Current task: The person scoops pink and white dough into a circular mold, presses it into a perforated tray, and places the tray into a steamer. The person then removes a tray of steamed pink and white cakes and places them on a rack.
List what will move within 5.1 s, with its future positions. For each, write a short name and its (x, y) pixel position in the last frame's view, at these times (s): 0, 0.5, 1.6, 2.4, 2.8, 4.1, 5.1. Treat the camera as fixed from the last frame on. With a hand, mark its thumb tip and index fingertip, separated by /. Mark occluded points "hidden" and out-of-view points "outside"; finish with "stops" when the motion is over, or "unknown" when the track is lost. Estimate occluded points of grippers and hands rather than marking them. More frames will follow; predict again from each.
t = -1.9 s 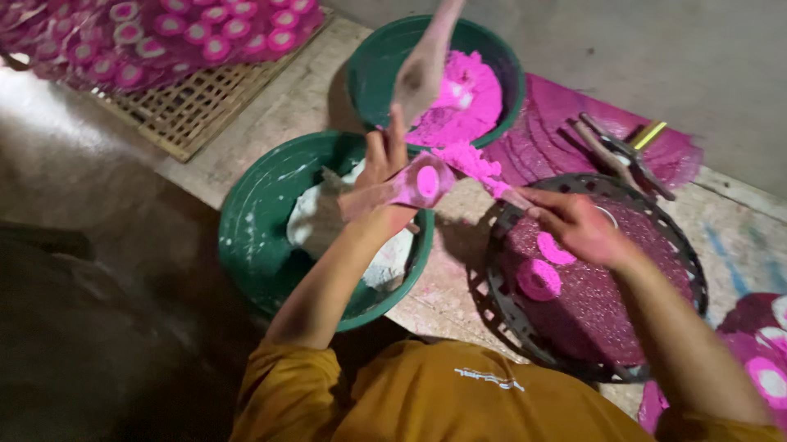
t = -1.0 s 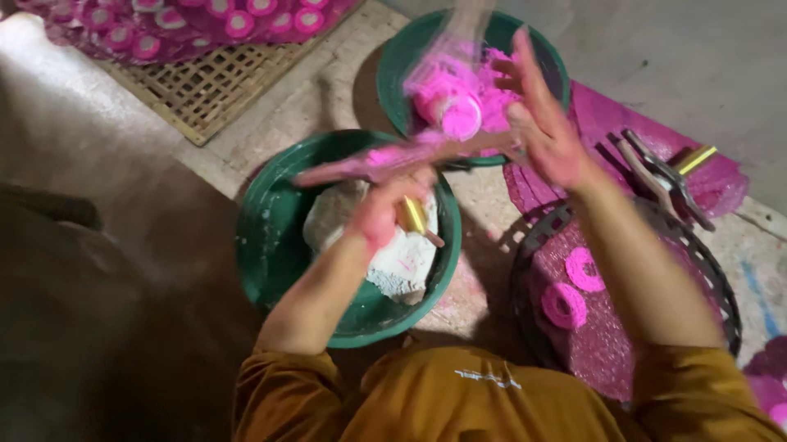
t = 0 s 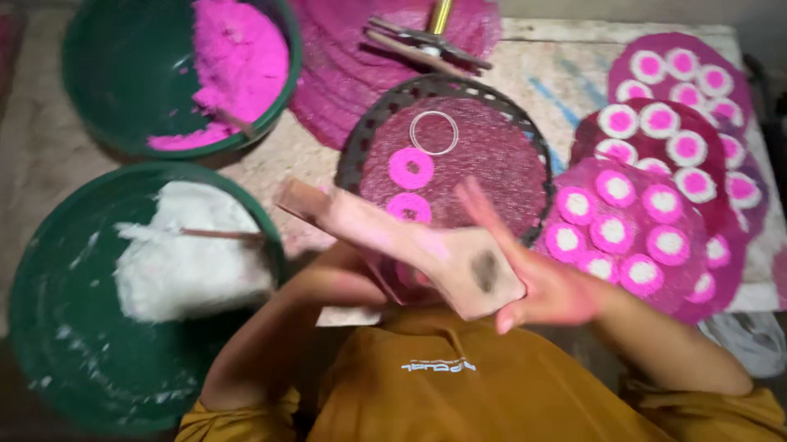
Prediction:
wooden dough press with brass nozzle: (418, 252) (570, 207) (559, 185) (414, 152) (392, 153) (536, 145) (594, 174)
white ring mold: (433, 133) (433, 133) (402, 178) (378, 178) (378, 178) (386, 181) (404, 169)
black perforated tray with maroon liner: (445, 178) (424, 176) (438, 166) (438, 166) (438, 166) (438, 166) (458, 177)
left hand: (416, 293)/(430, 247) (346, 125)/(352, 113) (400, 203)/(397, 192) (311, 113)/(320, 98) (284, 117)/(304, 117) (396, 213)/(379, 146) (367, 210)/(348, 182)
right hand: (486, 320)/(446, 230) (545, 280)/(554, 240) (544, 257)/(540, 225) (472, 153)/(471, 187) (439, 166)/(451, 207) (592, 174)/(539, 181) (632, 220)/(582, 207)

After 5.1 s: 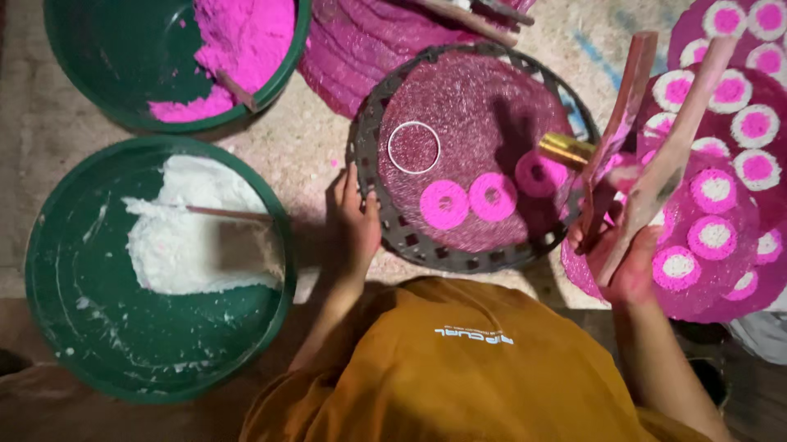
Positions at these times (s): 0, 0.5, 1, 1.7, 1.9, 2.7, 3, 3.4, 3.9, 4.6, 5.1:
wooden dough press with brass nozzle: (630, 172) (592, 166) (440, 171) (413, 132) (400, 127) (425, 114) (442, 105) (512, 112) (569, 131) (581, 128) (372, 397)
white ring mold: (414, 147) (408, 165) (404, 170) (404, 170) (404, 170) (404, 170) (404, 170) (409, 175) (416, 165) (402, 145) (402, 145)
black perforated tray with maroon liner: (473, 157) (463, 157) (463, 157) (463, 157) (463, 157) (463, 157) (463, 157) (463, 157) (463, 157) (464, 146) (439, 131)
left hand: (372, 190)/(352, 160) (407, 198)/(413, 188) (311, 106)/(356, 104) (314, 95)/(332, 105) (293, 81)/(317, 95) (345, 86)/(390, 93) (367, 128)/(369, 114) (379, 178)/(362, 136) (416, 201)/(401, 124) (373, 199)/(354, 171) (392, 373)/(383, 375)
right hand: (666, 230)/(610, 206) (627, 226)/(563, 193) (494, 181)/(488, 220) (447, 144)/(470, 159) (432, 143)/(447, 137) (471, 134)/(475, 147) (483, 134)/(482, 144) (547, 169)/(515, 163) (594, 189)/(548, 184) (573, 203)/(546, 208) (437, 391)/(420, 315)

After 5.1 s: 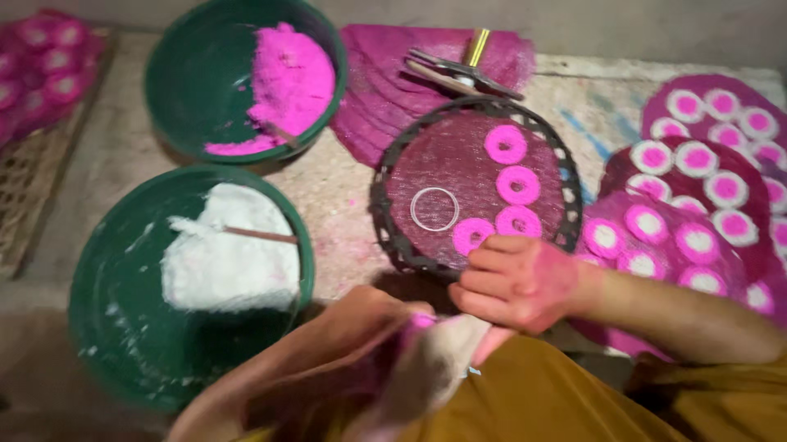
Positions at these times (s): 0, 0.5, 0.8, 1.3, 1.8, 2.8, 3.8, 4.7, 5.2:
wooden dough press with brass nozzle: (412, 366) (307, 407) (197, 293) (100, 203) (102, 155) (80, 171) (187, 153) (300, 188) (234, 149)
wooden spatula with pink dough: (280, 135) (280, 135) (280, 135) (240, 125) (193, 82) (251, 195) (281, 178) (386, 168) (292, 185)
left hand: (430, 348)/(422, 352) (269, 384)/(274, 364) (164, 292)/(185, 272) (131, 222)/(129, 204) (132, 152)/(117, 134) (123, 186)/(91, 164) (233, 170)/(160, 135) (313, 195)/(305, 160) (270, 166)/(219, 123)
right hand: (472, 364)/(459, 288) (395, 390)/(412, 359) (280, 177)/(274, 173) (264, 120)/(260, 114) (219, 57)/(207, 48) (283, 206)/(281, 214) (308, 183)/(282, 165) (318, 195)/(313, 184) (315, 199)/(289, 171)

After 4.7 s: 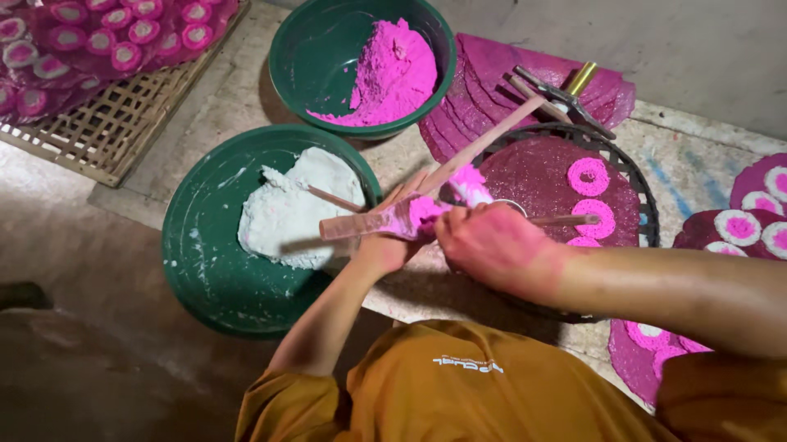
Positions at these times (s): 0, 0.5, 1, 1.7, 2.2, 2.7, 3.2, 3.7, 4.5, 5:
wooden dough press with brass nozzle: (424, 206) (378, 153) (365, 143) (490, 202) (549, 293) (664, 261) (647, 248) (601, 222) (562, 211) (544, 201)
wooden spatula with pink dough: (529, 222) (424, 205) (421, 195) (458, 96) stops
white ring mold: (508, 215) (508, 215) (508, 215) (508, 215) (508, 215) (527, 232) (539, 230) (531, 221) stops
left hand: (435, 218)/(437, 181) (404, 177)/(374, 126) (385, 160)/(333, 111) (472, 252)/(485, 218) (571, 345)/(582, 289) (533, 248)/(529, 228) (544, 238)/(535, 192) (517, 160)/(533, 149) (489, 155)/(505, 155) (480, 135)/(494, 140)
right hand: (459, 231)/(456, 218) (450, 231)/(434, 197) (452, 226)/(440, 200) (580, 153)/(581, 52) (574, 329)/(586, 287) (659, 349)/(632, 289) (675, 326)/(625, 295) (667, 260)/(632, 299) (610, 233)/(612, 279) (583, 232)/(584, 268)

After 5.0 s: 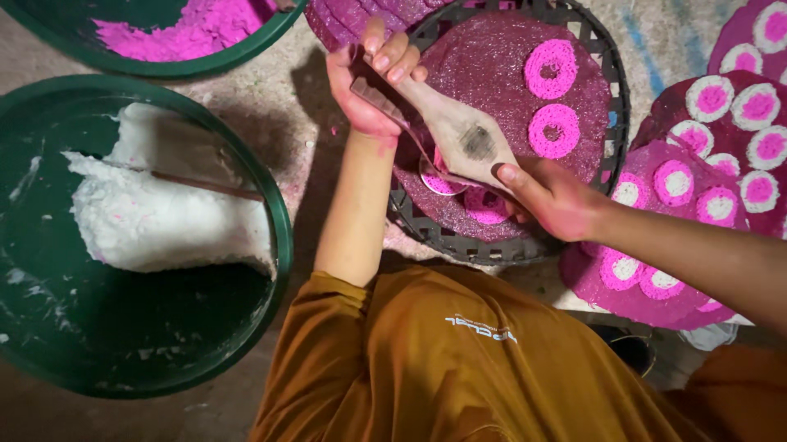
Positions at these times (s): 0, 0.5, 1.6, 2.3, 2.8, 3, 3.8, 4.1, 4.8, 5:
wooden dough press with brass nozzle: (453, 135) (565, 111) (669, 156) (634, 150) (487, 149) (456, 131) (437, 122) (478, 132) (636, 142) (655, 153)
white ring mold: (444, 171) (444, 171) (444, 171) (445, 153) (436, 159) (436, 159) (436, 159) (436, 159) (439, 157) (445, 159)
left hand: (344, 49)/(367, 55) (434, 105)/(440, 71) (393, 102)/(394, 46) (424, 186)/(435, 177) (353, 54)/(401, 74) (314, 54)/(359, 77) (308, 39)/(346, 66) (367, 61)/(393, 84) (413, 159)/(407, 102) (435, 198)/(446, 117)
right hand: (504, 169)/(508, 202) (623, 151)/(597, 174) (712, 230)/(629, 195) (672, 221)/(601, 206) (540, 161)/(527, 206) (507, 147)/(519, 181) (479, 145)/(489, 160) (532, 149)/(542, 170) (675, 205)/(608, 197) (685, 215)/(615, 205)

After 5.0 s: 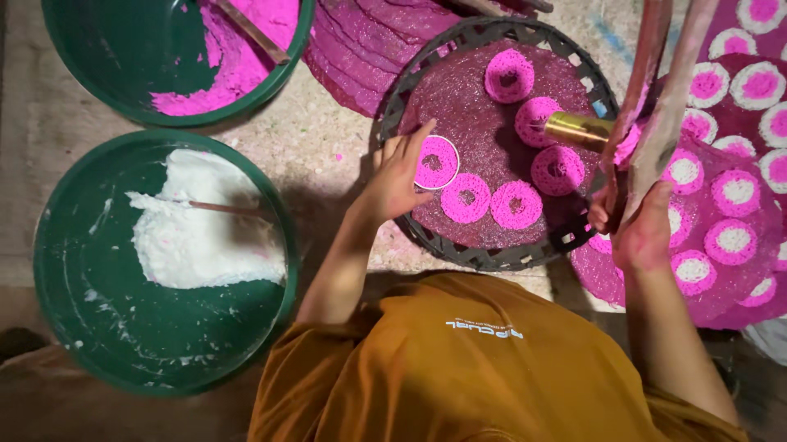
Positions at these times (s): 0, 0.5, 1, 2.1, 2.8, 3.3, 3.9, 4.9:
wooden dough press with brass nozzle: (637, 129) (671, 157) (613, 207) (194, 300) outside outside (54, 89) (158, 168)
wooden spatula with pink dough: (255, 33) (255, 33) (255, 33) (255, 33) outside (204, 91) (227, 49) (296, 166)
white ring mold: (433, 162) (474, 147) (491, 158) hidden (480, 123) stops
left hand: (429, 200)/(427, 123) (471, 181)/(489, 101) (527, 218)/(572, 139) (121, 384)/(216, 309) (36, 52)/(47, 55) (47, 52)/(54, 53) (102, 88)/(82, 61) (198, 169)/(122, 134)
right hand: (677, 185)/(610, 187) (704, 214)/(634, 201) (609, 277)/(605, 255) (370, 214)/(375, 185) (202, 14)/(199, 8) (202, 93)/(199, 91) (201, 22)/(201, 23) (330, 212)/(290, 178)

